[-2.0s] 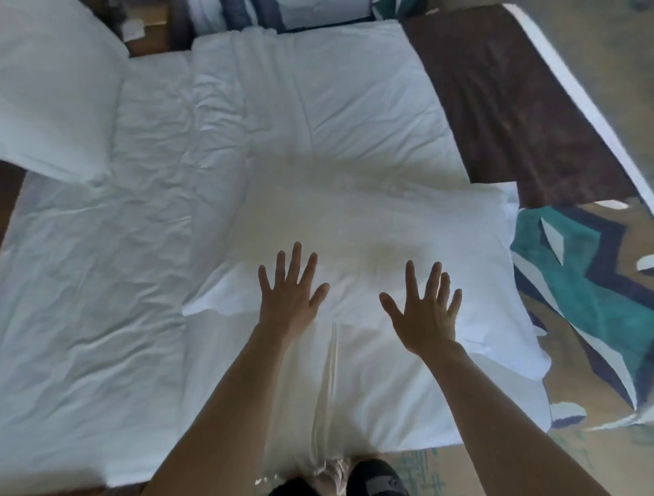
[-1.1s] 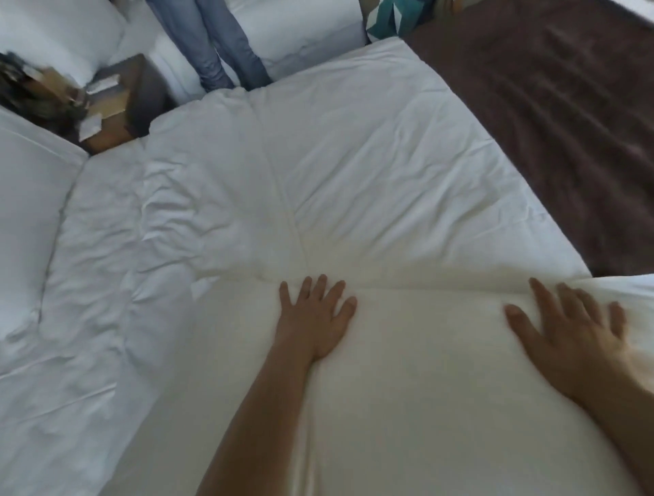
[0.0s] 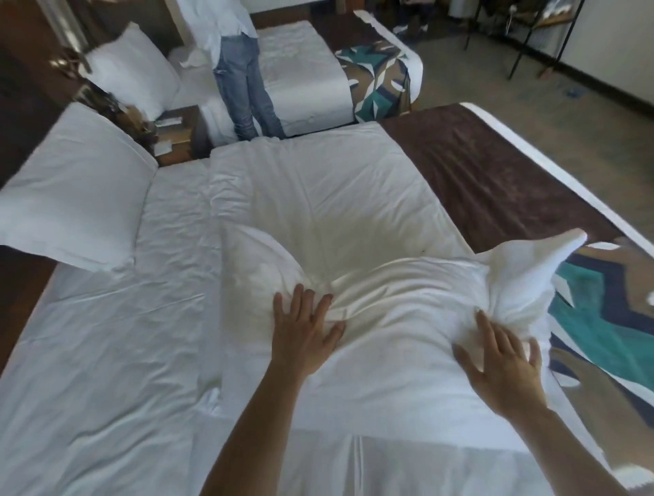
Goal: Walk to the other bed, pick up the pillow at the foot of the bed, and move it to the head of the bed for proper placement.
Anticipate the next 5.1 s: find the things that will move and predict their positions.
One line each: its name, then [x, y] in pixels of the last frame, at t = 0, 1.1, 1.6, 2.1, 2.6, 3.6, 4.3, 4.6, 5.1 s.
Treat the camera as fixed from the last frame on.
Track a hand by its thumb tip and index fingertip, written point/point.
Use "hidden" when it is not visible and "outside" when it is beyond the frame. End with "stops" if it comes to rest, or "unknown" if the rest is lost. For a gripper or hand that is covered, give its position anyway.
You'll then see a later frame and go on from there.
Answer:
white pillow: [388, 343] [399, 398] [395, 363] [330, 326] [167, 374] [150, 384] [1, 395] outside outside
left hand: [340, 332]/[325, 310] [256, 411]/[235, 324] [227, 352]/[241, 315] [147, 400]/[153, 350] outside outside outside outside outside
right hand: [459, 346]/[481, 311] [518, 438]/[529, 336] unknown

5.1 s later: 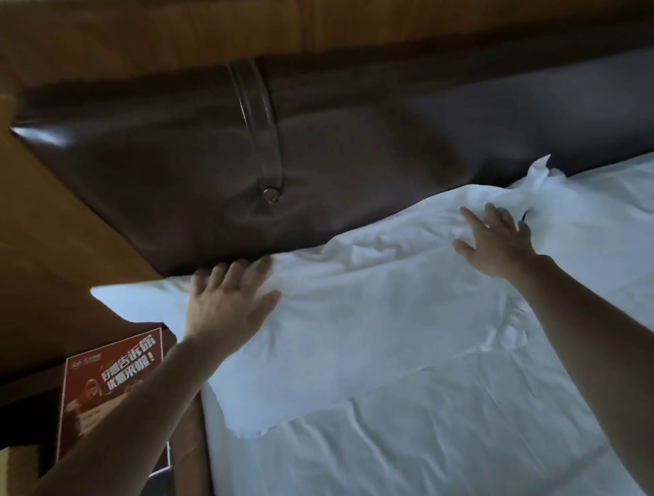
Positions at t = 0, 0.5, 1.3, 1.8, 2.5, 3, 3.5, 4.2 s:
white pillow: [363, 312] hidden hidden [371, 313] [358, 309] [335, 316] stops

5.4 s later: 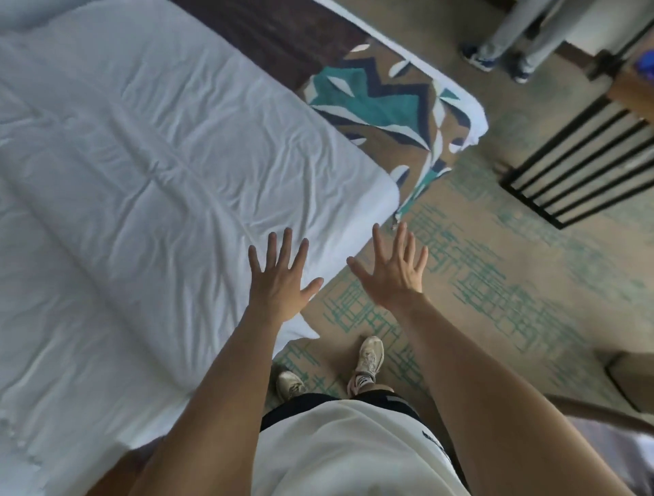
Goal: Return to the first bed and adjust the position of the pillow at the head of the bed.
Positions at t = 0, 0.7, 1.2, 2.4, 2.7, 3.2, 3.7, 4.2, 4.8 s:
left hand: [320, 278]/[302, 243] [483, 208]/[471, 171] [496, 144]/[492, 113] [565, 50]/[554, 30] [569, 37]/[555, 19] [540, 4]/outside outside outside outside
right hand: [351, 257]/[379, 225] [521, 207]/[553, 192] [537, 148]/[568, 141] [598, 48]/[620, 43] [605, 27]/[623, 22] outside outside outside outside

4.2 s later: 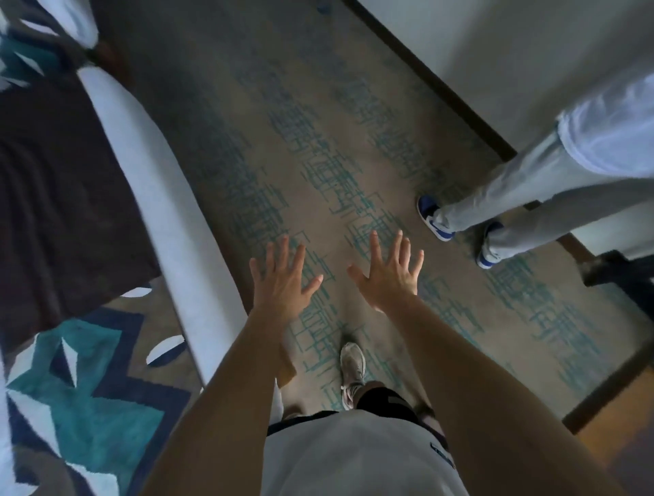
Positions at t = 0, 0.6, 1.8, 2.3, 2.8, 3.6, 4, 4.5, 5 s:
left hand: [320, 275]/[299, 243] [296, 226]/[269, 204] [195, 88]/[170, 77] [183, 32]/[157, 26] outside outside outside outside outside
right hand: [350, 261]/[378, 231] [321, 199]/[339, 172] [210, 65]/[224, 48] [197, 12]/outside outside outside outside outside outside

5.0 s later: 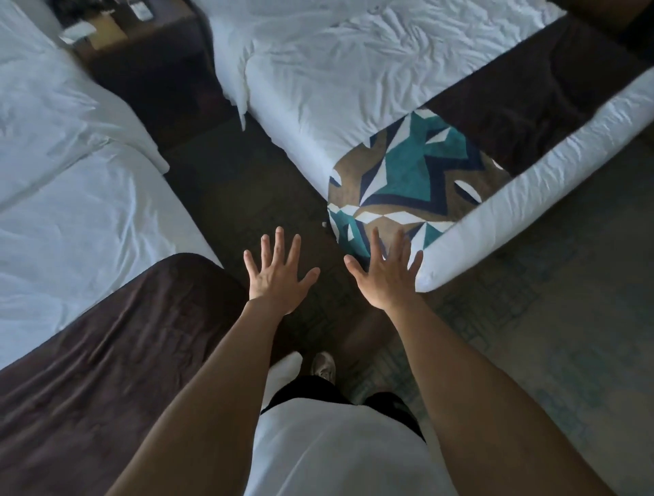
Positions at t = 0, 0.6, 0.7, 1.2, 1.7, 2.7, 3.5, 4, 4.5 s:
left hand: [316, 267]/[295, 234] [290, 184]/[261, 168] [291, 168]/[260, 155] [244, 136]/[213, 127] [146, 99]/[116, 92] [57, 11]/[26, 10] outside outside unknown
right hand: [347, 256]/[378, 227] [311, 168]/[323, 145] [305, 153]/[316, 131] [270, 112]/[277, 91] [164, 67]/[173, 50] outside outside outside unknown

